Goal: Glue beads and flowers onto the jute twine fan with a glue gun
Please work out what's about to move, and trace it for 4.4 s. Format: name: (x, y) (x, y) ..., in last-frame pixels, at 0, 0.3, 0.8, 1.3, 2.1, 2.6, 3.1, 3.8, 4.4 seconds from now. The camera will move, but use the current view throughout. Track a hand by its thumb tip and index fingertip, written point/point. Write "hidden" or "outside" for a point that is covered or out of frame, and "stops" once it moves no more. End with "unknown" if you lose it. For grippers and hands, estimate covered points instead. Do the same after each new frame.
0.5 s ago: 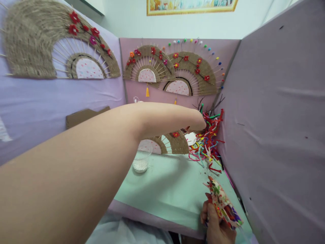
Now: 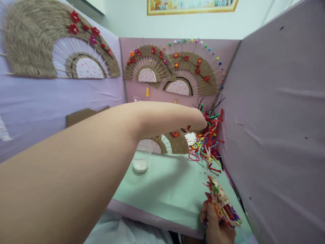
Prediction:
floral patterned glue gun: (222, 203) (222, 202) (214, 184) (179, 175) (170, 176) stops
right hand: (207, 200)/(203, 205) (207, 200)/(203, 202) (203, 190)/(199, 181) (176, 188)/(179, 172) (192, 128)/(192, 125) (190, 130)/(191, 127) stops

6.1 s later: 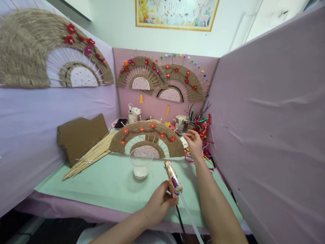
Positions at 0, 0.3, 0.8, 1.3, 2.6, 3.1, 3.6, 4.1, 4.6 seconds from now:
right hand: (185, 135)/(189, 131) (185, 135)/(189, 131) (185, 135)/(188, 131) (185, 135)/(188, 131) (184, 135)/(188, 131) (184, 135)/(188, 131) (185, 135)/(188, 131) (192, 135)/(194, 132) (177, 207)/(177, 186)

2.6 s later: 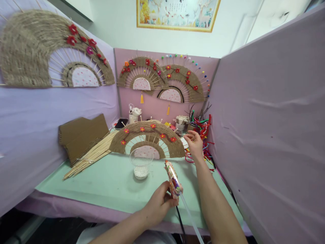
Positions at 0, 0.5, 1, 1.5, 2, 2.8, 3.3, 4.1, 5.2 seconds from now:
floral patterned glue gun: (174, 180) (174, 180) (174, 180) (174, 180) (176, 180) (220, 184) (215, 184) (211, 181) (210, 182)
jute twine fan with orange-red flowers: (148, 138) (148, 138) (148, 138) (148, 138) (148, 138) (148, 138) (148, 138) (146, 139) (139, 137)
left hand: (178, 202)/(178, 191) (177, 202)/(177, 191) (178, 202)/(177, 192) (178, 202)/(178, 192) (179, 203)/(176, 195) (128, 165)/(131, 165) (131, 146)/(133, 146) (134, 144)/(135, 148) (126, 140)/(127, 144)
right hand: (185, 136)/(189, 132) (185, 136)/(189, 132) (185, 136)/(188, 132) (192, 135)/(194, 133) (177, 208)/(177, 186) (207, 185)/(204, 184) (201, 186)/(199, 185) (199, 186)/(197, 186) (198, 186)/(196, 187)

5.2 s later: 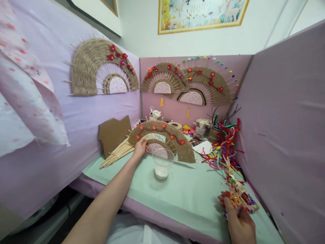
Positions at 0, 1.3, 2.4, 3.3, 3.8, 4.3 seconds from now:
floral patterned glue gun: (240, 194) (239, 194) (236, 192) (222, 200) (219, 201) (216, 204)
small white bead: hidden hidden (208, 195) (198, 176) stops
left hand: (148, 140)/(149, 143) (169, 152)/(166, 155) (209, 193)/(208, 191) (197, 176)/(195, 173) (197, 175)/(195, 176) (198, 176)/(197, 178)
right hand: (224, 196)/(221, 196) (224, 196)/(221, 196) (223, 196)/(219, 198) (211, 204)/(214, 221) (209, 207)/(210, 220) (206, 209)/(204, 219)

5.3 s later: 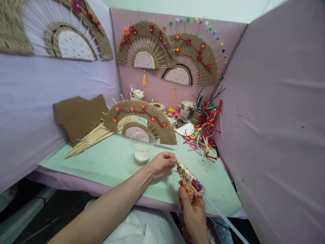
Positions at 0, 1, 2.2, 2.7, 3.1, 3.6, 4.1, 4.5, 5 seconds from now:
floral patterned glue gun: (190, 181) (190, 180) (208, 184) (212, 180) stops
small white bead: (175, 160) (176, 160) (180, 160) (195, 129) hidden hidden hidden hidden hidden
left hand: (176, 161)/(174, 162) (176, 161)/(174, 162) (182, 161)/(178, 162) (195, 130)/(194, 128) (190, 128)/(190, 127) (173, 124)/(174, 121) (166, 128)/(169, 122) (165, 128)/(167, 123) (193, 126)/(193, 126)
right hand: (181, 187)/(176, 187) (181, 187)/(177, 188) (195, 186)/(192, 187) (204, 182)/(197, 182) (203, 183)/(197, 180) (201, 182)/(198, 183) (200, 183)/(198, 190) (201, 183)/(200, 195) (200, 182)/(197, 186)

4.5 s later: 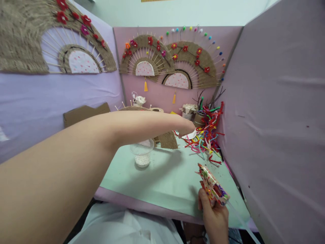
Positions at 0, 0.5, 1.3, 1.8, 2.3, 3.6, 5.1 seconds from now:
left hand: (160, 133)/(164, 128) (192, 129)/(193, 129) (161, 135)/(173, 131) (183, 133)/(184, 135) (184, 133)/(185, 134) unknown
right hand: (202, 188)/(201, 202) (201, 188)/(198, 192) (201, 188)/(199, 194) (200, 188)/(199, 192) (200, 188)/(199, 197) (200, 188)/(199, 199) (196, 187)/(197, 195)

